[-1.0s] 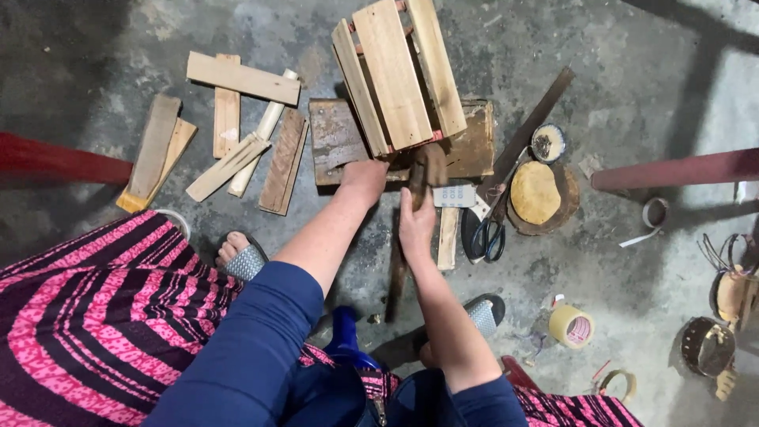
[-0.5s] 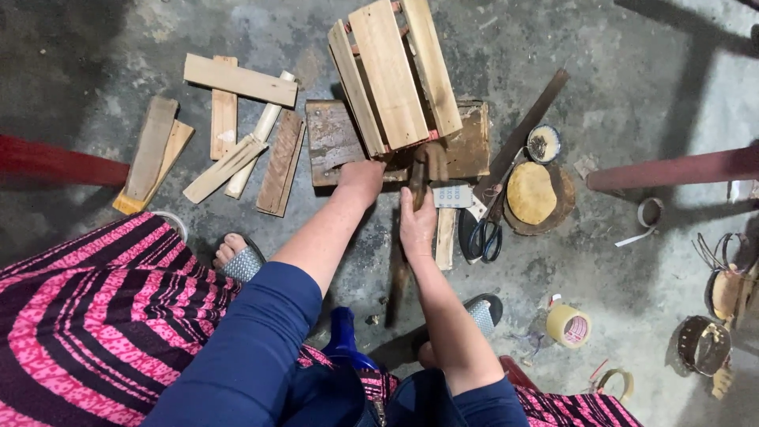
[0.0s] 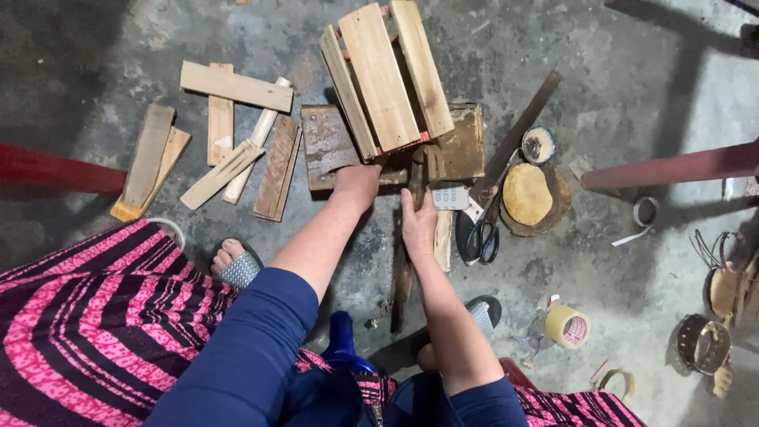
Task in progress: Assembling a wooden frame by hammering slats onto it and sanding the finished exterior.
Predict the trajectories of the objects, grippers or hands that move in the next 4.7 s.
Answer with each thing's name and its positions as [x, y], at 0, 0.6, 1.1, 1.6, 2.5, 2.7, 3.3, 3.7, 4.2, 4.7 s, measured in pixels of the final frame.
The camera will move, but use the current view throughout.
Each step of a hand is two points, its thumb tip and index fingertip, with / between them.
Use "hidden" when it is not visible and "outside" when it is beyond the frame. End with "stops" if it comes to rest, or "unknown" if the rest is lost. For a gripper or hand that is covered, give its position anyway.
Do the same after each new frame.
claw hammer with wooden handle: [412, 232] [410, 231] [406, 232] [408, 235] [408, 238] [407, 237] [406, 238] [406, 234] [406, 238] [424, 244]
right hand: [403, 191]/[412, 185] [396, 193]/[407, 191] [394, 194]/[401, 193] [406, 198]/[414, 194] [404, 196]/[406, 202] [402, 195]/[404, 205] [394, 197]/[403, 205] [397, 195]/[408, 197] [397, 198]/[405, 203] [427, 205]/[444, 202]

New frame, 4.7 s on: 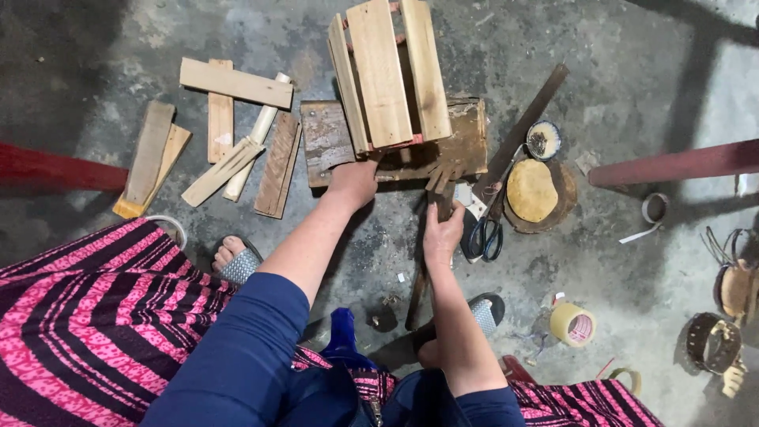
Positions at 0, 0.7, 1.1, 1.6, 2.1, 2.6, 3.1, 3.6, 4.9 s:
cylindrical wooden slat frame: [389, 78] [392, 73] [385, 66] [388, 68] [425, 49] [556, 92] [599, 128] [524, 162] [454, 163]
claw hammer with wooden handle: [429, 242] [428, 249] [426, 260] stops
left hand: [376, 176]/[371, 176] [360, 156]/[355, 151] [358, 150]/[369, 119] [356, 145]/[370, 114] [382, 124]/[393, 79] [484, 181]/[513, 154] [526, 212]/[545, 196] [523, 217]/[541, 181] [454, 141]/[448, 103]
right hand: [432, 202]/[450, 200] [424, 207]/[439, 210] [399, 127]/[445, 99] [424, 102]/[442, 69] [471, 69]/[486, 39] [658, 104]/[674, 58] [683, 133]/[725, 95] [576, 135]/[586, 100] [547, 64]/[564, 31]

